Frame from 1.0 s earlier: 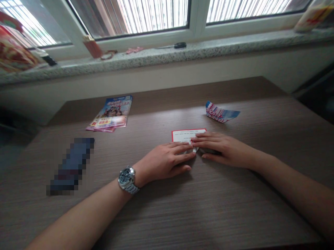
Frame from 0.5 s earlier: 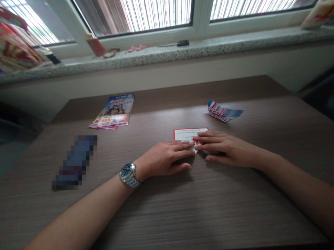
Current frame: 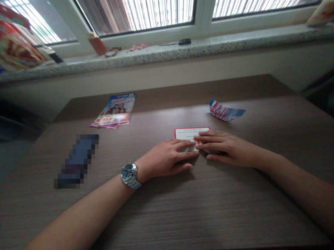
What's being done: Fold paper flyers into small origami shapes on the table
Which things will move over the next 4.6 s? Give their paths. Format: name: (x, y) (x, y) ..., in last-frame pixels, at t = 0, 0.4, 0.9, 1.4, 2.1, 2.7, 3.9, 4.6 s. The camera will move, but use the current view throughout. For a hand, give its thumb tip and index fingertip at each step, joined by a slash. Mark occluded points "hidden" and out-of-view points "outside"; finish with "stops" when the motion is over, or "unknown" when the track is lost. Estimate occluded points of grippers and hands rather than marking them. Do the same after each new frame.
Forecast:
left hand: (192, 168)/(199, 155) (192, 167)/(198, 155) (192, 171)/(198, 158) (193, 171)/(199, 156) (193, 172)/(199, 156) (192, 175)/(201, 155) stops
right hand: (210, 157)/(196, 149) (209, 156)/(196, 148) (210, 160)/(197, 151) (210, 159)/(197, 151) (210, 160)/(197, 153) (208, 159)/(196, 147) (202, 149)/(203, 149) (210, 136)/(213, 138)

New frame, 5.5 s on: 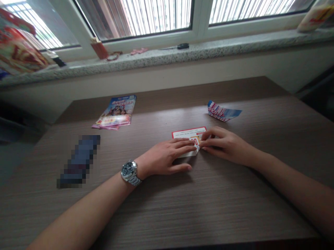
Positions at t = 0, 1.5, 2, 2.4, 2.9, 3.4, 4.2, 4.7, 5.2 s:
left hand: (192, 170)/(199, 151) (189, 162)/(198, 149) (189, 162)/(198, 149) (189, 170)/(200, 155) stops
right hand: (207, 149)/(200, 149) (206, 159)/(197, 158) (207, 158)/(199, 159) (202, 149)/(203, 150) (203, 145)/(205, 148) (209, 133)/(213, 135) (201, 143)/(204, 146) (210, 134)/(213, 136) (206, 140)/(200, 137)

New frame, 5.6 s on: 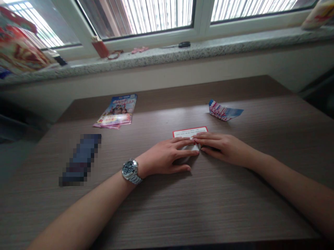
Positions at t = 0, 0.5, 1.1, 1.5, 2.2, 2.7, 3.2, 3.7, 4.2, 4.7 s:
left hand: (190, 169)/(200, 154) (190, 167)/(199, 153) (186, 156)/(191, 150) (185, 153)/(189, 151) (187, 151)/(189, 144) (188, 149)/(181, 145) (183, 145)/(183, 143) (185, 144)/(184, 142) stops
right hand: (205, 150)/(193, 143) (205, 151)/(193, 143) (206, 151)/(193, 144) (205, 153)/(192, 147) (205, 161)/(191, 154) (205, 162)/(190, 155) stops

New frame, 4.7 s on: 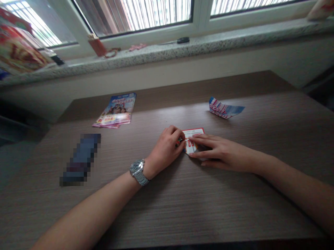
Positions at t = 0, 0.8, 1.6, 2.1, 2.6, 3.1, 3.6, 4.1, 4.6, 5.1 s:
left hand: (185, 142)/(185, 140) (191, 159)/(197, 147) (191, 159)/(198, 147) (191, 161)/(199, 147) (192, 162)/(200, 145) (193, 162)/(201, 145) (192, 162)/(199, 144) (192, 160)/(200, 145) (190, 160)/(198, 149) (188, 161)/(198, 149)
right hand: (204, 164)/(191, 156) (210, 160)/(196, 154) (210, 160)/(196, 153) (210, 163)/(197, 155) (209, 154)/(197, 148) (208, 154)/(198, 149) (209, 153)/(198, 146) (209, 156)/(200, 147) (212, 163)/(197, 154) (212, 164)/(198, 155)

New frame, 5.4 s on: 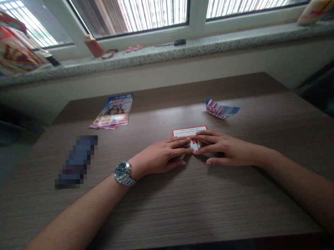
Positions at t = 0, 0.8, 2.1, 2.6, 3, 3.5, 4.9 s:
left hand: (184, 163)/(195, 152) (185, 163)/(195, 153) (168, 142)/(178, 139) (176, 148)/(186, 141) (185, 163)/(195, 148) (186, 165)/(197, 149) (188, 171)/(197, 153)
right hand: (209, 164)/(195, 155) (208, 165)/(194, 154) (207, 162)/(195, 155) (207, 163)/(194, 155) (206, 161)/(194, 155) (204, 145)/(199, 144) (209, 131)/(212, 134)

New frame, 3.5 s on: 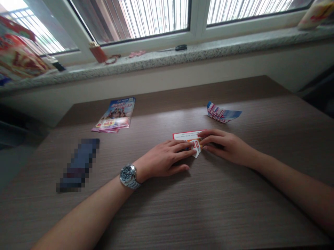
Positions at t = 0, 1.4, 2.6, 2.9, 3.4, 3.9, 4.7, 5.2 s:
red-bordered white folded flyer: (192, 141) (192, 141) (189, 140) (188, 139) (187, 139) (184, 142) (190, 149) (190, 149)
left hand: (188, 169)/(199, 153) (190, 175)/(200, 157) (192, 171)/(199, 153) (190, 165)/(198, 152) (189, 161)/(198, 150) (191, 165)/(197, 149) (193, 169)/(199, 150) (193, 168)/(199, 149)
right hand: (207, 149)/(201, 147) (211, 135)/(214, 137) (205, 148)/(199, 147) (202, 151)/(201, 151) (203, 152)/(197, 151) (205, 149)/(196, 145) (204, 138)/(205, 140) (202, 138)/(205, 141)

